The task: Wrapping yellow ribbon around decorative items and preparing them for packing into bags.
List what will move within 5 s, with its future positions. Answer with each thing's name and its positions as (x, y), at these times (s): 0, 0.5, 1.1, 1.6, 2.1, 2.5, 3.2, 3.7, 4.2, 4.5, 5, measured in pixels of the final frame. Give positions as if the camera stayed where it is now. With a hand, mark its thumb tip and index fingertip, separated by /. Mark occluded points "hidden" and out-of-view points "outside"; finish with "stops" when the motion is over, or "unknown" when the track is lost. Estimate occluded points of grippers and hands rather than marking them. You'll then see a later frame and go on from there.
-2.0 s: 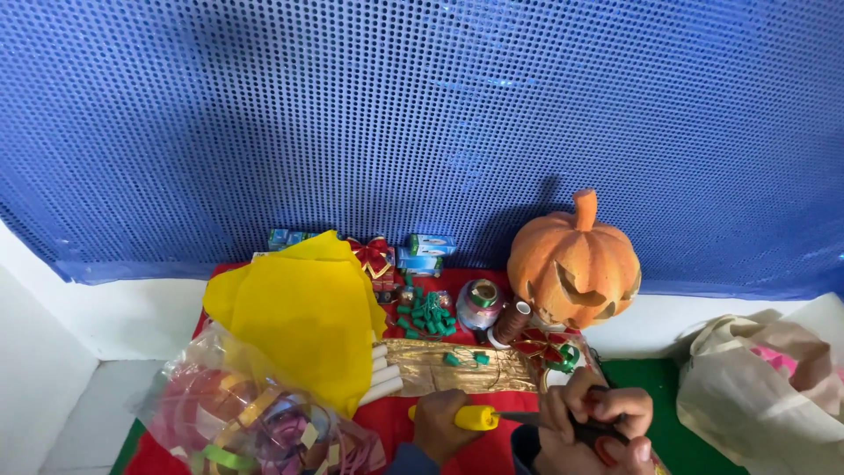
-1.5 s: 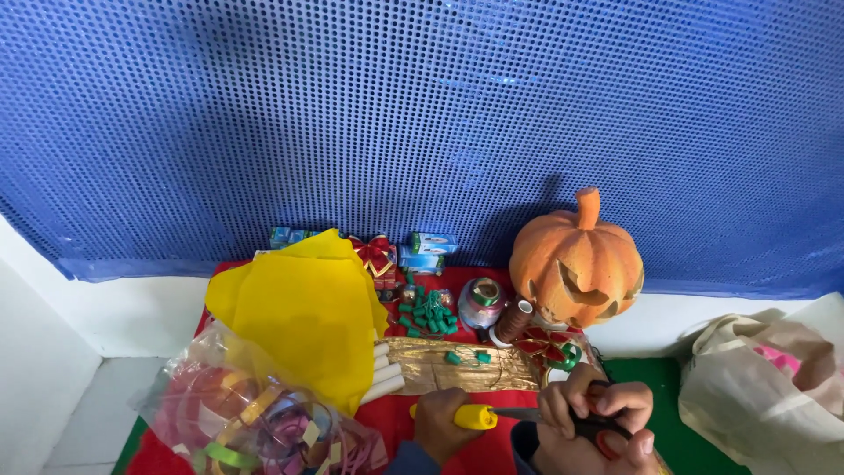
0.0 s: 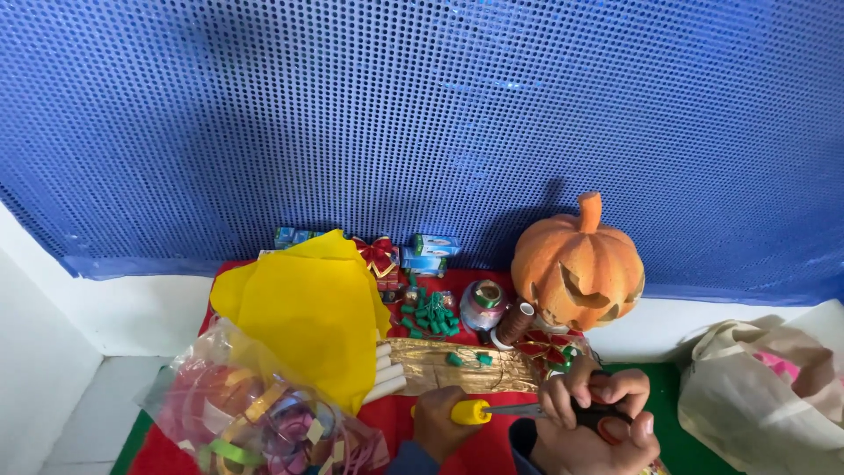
black and red scissors: (575, 413) (557, 406) (575, 418) (579, 411) (559, 410) (572, 422) (547, 403) (578, 433) (553, 424) (542, 411) (573, 436)
right hand: (641, 412)/(601, 402) (614, 398)/(576, 392) (638, 417)/(597, 406) (639, 404)/(597, 393) (595, 404)/(568, 399) (635, 423)/(595, 413) (587, 401)/(556, 395) (638, 442)/(595, 429) (603, 429)/(566, 417) (579, 407)/(545, 402) (635, 449)/(590, 432)

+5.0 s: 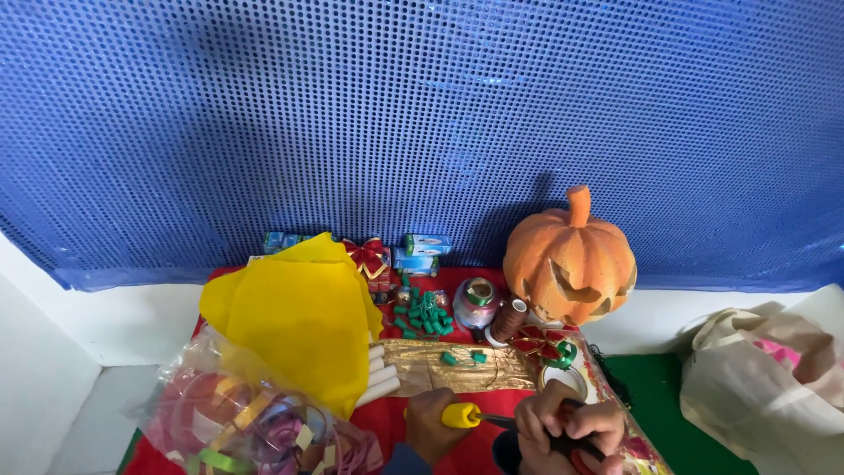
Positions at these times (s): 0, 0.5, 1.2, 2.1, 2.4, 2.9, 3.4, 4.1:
black and red scissors: (554, 437) (525, 416) (529, 428) (526, 430) (499, 399) (555, 433) (551, 423) (540, 414)
left hand: (478, 413)/(457, 414) (483, 415)/(459, 413) (469, 404)/(451, 408) (461, 406)/(448, 405) (467, 403)/(447, 408) (468, 411)/(450, 407) (471, 409)/(452, 409) (476, 416)/(454, 415)
right hand: (615, 449)/(572, 432) (559, 417)/(527, 407) (583, 442)/(547, 427) (575, 450)/(543, 434) (525, 398)/(500, 394) (619, 461)/(588, 447) (614, 433)/(578, 424) (601, 412)/(559, 410)

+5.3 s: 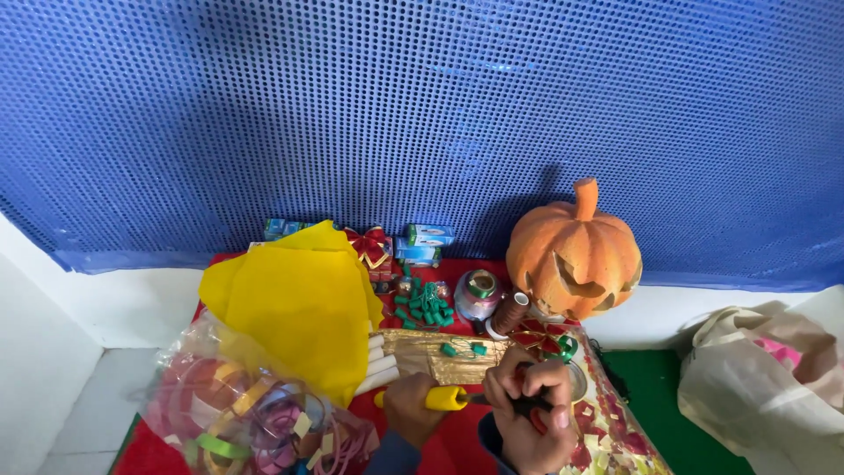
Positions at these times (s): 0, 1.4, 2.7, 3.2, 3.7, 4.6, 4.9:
yellow wrapped tube: (426, 398) (436, 407) (447, 412) (450, 412) (455, 416) (377, 382) (388, 383)
black and red scissors: (520, 402) (526, 403) (538, 421) (562, 422) (565, 428) (593, 387) (552, 382)
left hand: (457, 391)/(434, 394) (468, 404)/(443, 403) (472, 418)/(459, 420) (474, 420)/(462, 417) (474, 421)/(462, 422) (327, 359)/(355, 363) (350, 343)/(375, 347)
right hand: (557, 403)/(525, 397) (574, 401)/(521, 395) (610, 447)/(558, 438) (591, 445)/(597, 451) (617, 428)/(580, 449) (660, 390)/(617, 378) (605, 379)/(566, 374)

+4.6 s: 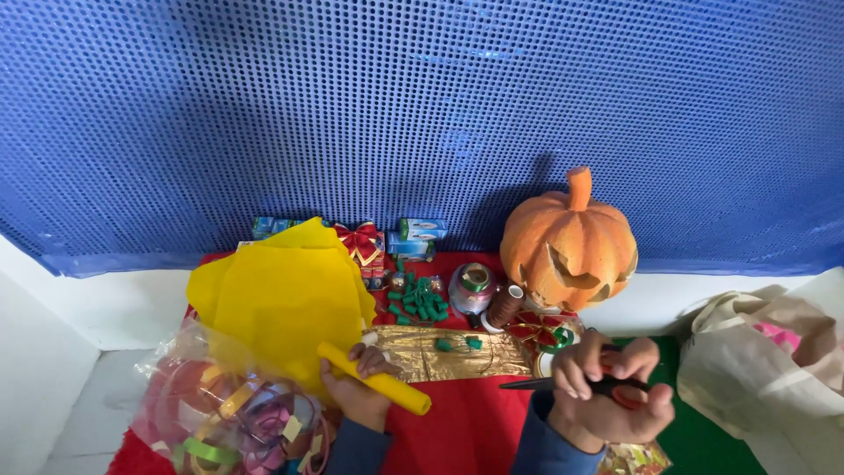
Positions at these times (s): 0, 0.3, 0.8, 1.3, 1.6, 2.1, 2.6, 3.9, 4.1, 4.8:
yellow wrapped tube: (374, 379) (385, 380) (391, 379) (397, 367) (451, 349) (435, 401) (438, 400) (469, 421) (470, 421) (477, 418)
black and red scissors: (588, 385) (546, 381) (480, 397) (433, 406) (504, 361) (468, 390) (555, 346) (565, 405) (588, 424) (570, 410)
left hand: (323, 357)/(352, 360) (347, 340)/(372, 344) (367, 337)/(390, 344) (374, 345)/(395, 348) (397, 338)/(427, 374) (422, 378)/(450, 392) (422, 414)/(447, 435) (464, 416)/(473, 428) (463, 412)/(474, 428) (471, 413)/(476, 426)
right hand: (658, 388)/(613, 376) (601, 378)/(561, 372) (460, 427)/(444, 378) (430, 406)/(404, 402) (476, 357)/(464, 348) (443, 385)/(427, 389) (540, 335)/(530, 313) (589, 383)/(576, 379) (630, 414)/(623, 410) (590, 386)/(589, 386)

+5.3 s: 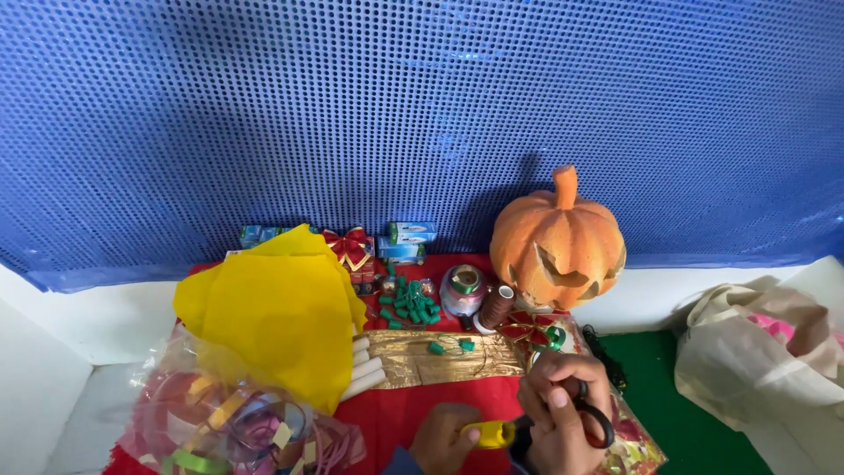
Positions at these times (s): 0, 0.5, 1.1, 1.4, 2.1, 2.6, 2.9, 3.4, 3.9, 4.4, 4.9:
yellow wrapped tube: (480, 434) (461, 431) (459, 428) (465, 427) (476, 434) (456, 415) (441, 410) (403, 396) (409, 398) (411, 403) (417, 399)
black and red scissors: (564, 412) (559, 425) (538, 421) (557, 428) (553, 418) (546, 409) (613, 412) (465, 343) (446, 365) (454, 368) (454, 368)
left hand: (476, 428)/(467, 440) (452, 424)/(456, 437) (452, 420)/(457, 435) (459, 421)/(461, 435) (470, 428)/(465, 439) (441, 408)/(449, 428) (428, 396)/(441, 429) (373, 356)/(405, 383) (383, 356)/(412, 378) (383, 359)/(416, 370) (406, 365)/(414, 365)
right hand: (556, 385)/(552, 379) (593, 406)/(583, 404) (565, 401)/(554, 401) (584, 418)/(578, 416) (573, 397)/(566, 396) (567, 401)/(562, 399) (660, 417)/(660, 418) (443, 347)/(446, 327) (431, 377)/(425, 343) (465, 337)/(460, 327) (462, 349)/(459, 335)

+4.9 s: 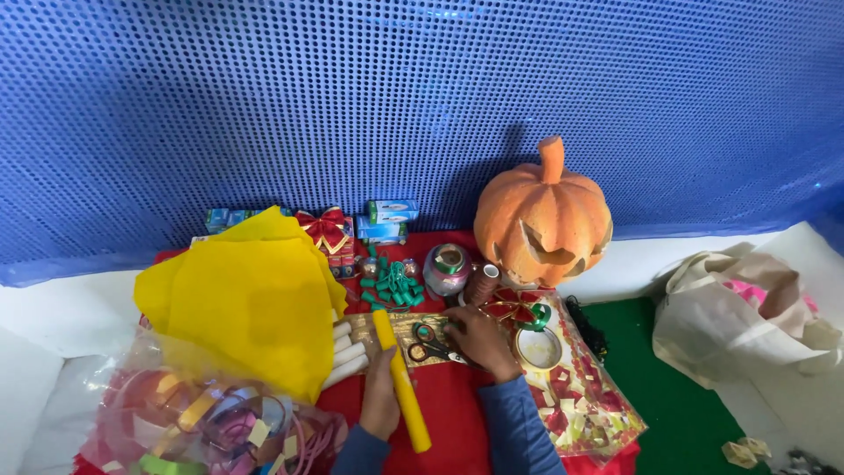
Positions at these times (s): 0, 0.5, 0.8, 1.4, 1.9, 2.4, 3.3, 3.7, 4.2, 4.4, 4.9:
yellow wrapped tube: (401, 380) (416, 386) (419, 388) (422, 390) stops
small green ornament with gold string: (448, 326) (448, 326) (448, 326) (448, 326) (448, 326) (448, 326) (448, 326) (443, 327) (430, 312) stops
left hand: (389, 347)/(397, 345) (420, 360)/(411, 346) (422, 363)/(414, 344) stops

